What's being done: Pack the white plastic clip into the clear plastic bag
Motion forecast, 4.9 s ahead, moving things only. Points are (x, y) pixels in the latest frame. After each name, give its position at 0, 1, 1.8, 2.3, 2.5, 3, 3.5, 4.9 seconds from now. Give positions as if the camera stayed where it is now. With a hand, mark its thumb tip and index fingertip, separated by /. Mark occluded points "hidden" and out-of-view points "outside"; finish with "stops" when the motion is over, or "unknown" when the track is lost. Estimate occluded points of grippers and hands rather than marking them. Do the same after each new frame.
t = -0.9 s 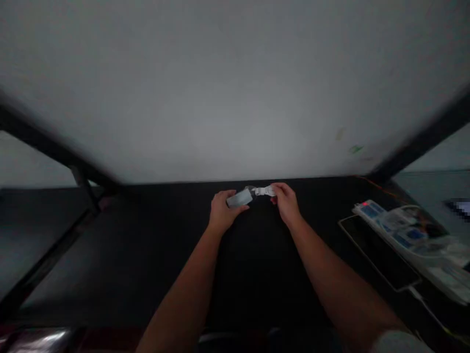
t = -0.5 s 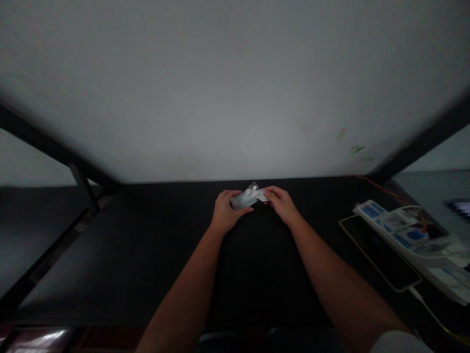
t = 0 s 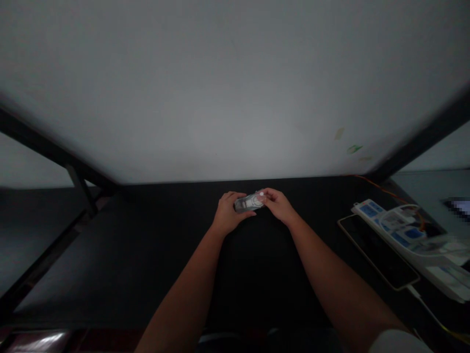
white plastic clip: (252, 201) (253, 201) (259, 198) (258, 199) (258, 199) (257, 200) (256, 200) (281, 186)
left hand: (253, 213)/(246, 196) (254, 210)/(246, 199) (251, 207)/(248, 198) (250, 207)/(248, 198) (251, 207)/(248, 198) (251, 207)/(249, 199) (250, 206)/(248, 200) (242, 204)/(241, 198)
right hand: (257, 197)/(257, 197) (258, 193)/(256, 193) (265, 185)/(262, 189) (265, 186)/(263, 190) (264, 185)/(262, 189) (262, 189)/(263, 189) (260, 193)/(264, 187) (285, 182)/(291, 181)

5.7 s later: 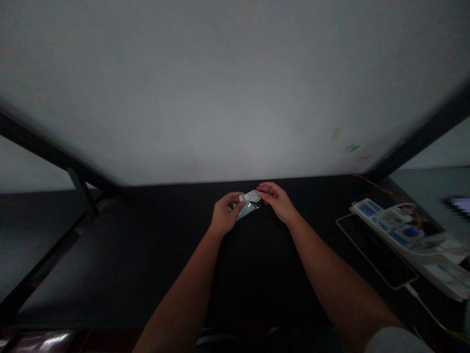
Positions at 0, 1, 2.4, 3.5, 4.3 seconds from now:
white plastic clip: (252, 197) (250, 194) (254, 196) (256, 193) (249, 206)
left hand: (245, 201)/(244, 195) (246, 200)/(243, 193) (246, 205)/(242, 196) (247, 211)/(242, 194) (256, 215)/(251, 198)
right hand: (258, 193)/(259, 186) (256, 194)/(255, 195) (257, 195)/(255, 189) (260, 190)/(260, 187) (250, 202)/(252, 202)

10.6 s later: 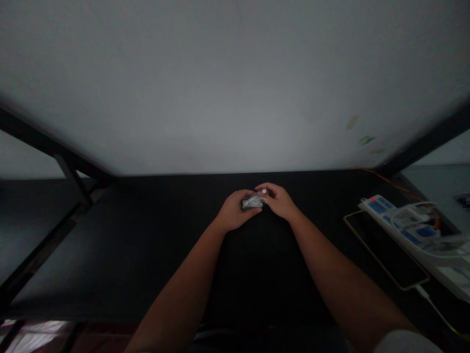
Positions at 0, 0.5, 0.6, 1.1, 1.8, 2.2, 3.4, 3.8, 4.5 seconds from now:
white plastic clip: (253, 201) (253, 201) (253, 202) (253, 202) (255, 199) (252, 197) (252, 196) (261, 190) (272, 180)
left hand: (259, 210)/(256, 196) (259, 210)/(256, 195) (260, 210)/(257, 196) (259, 210)/(256, 196) (256, 212)/(251, 193) (249, 206)/(246, 194) (241, 202)/(245, 193) (233, 200)/(242, 189) (237, 205)/(242, 194)
right hand: (258, 194)/(254, 190) (258, 193)/(254, 191) (257, 194)/(255, 191) (258, 194)/(255, 192) (259, 190)/(258, 191) (257, 192)/(259, 186) (251, 201)/(255, 198) (265, 190)/(271, 189) (276, 178)/(279, 181)

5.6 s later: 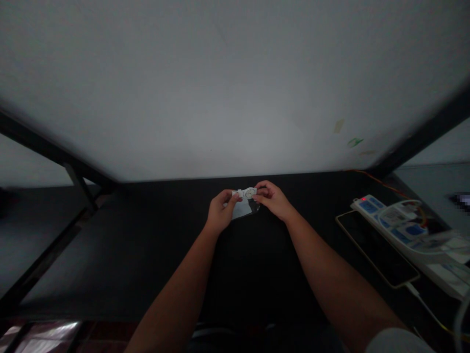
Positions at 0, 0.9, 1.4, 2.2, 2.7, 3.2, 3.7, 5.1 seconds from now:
left hand: (238, 193)/(239, 197) (241, 196)/(237, 189) (236, 191)/(233, 206) (235, 191)/(234, 202) (239, 194)/(234, 190) (241, 199)/(235, 191) (247, 205)/(239, 193) (233, 248)/(232, 232)
right hand: (251, 197)/(255, 189) (253, 195)/(252, 186) (251, 192)/(255, 196) (250, 191)/(255, 195) (255, 189)/(257, 188) (254, 192)/(255, 187) (258, 189)/(258, 185) (260, 186)/(261, 183)

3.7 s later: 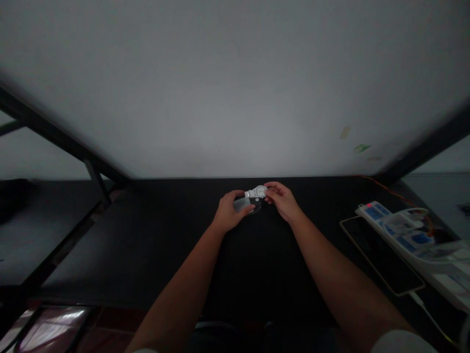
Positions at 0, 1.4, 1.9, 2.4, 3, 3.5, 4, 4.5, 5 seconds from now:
white plastic clip: (257, 192) (259, 191) (259, 192) (264, 191) (256, 210) (254, 209) (247, 210) (250, 211) (252, 197)
left hand: (251, 206)/(245, 194) (237, 246)/(236, 231) (243, 217)/(240, 196) (242, 211)/(238, 197) (254, 221)/(248, 203) (248, 216)/(249, 206) (243, 204)/(240, 207) (248, 205)/(244, 208) (245, 207)/(245, 198)
right hand: (263, 190)/(264, 186) (265, 188)/(267, 184) (266, 190)/(266, 186) (268, 188)/(270, 184) (259, 208)/(263, 204) (265, 204)/(265, 202) (260, 205)/(259, 201) (258, 205)/(261, 208) (267, 203)/(260, 195)

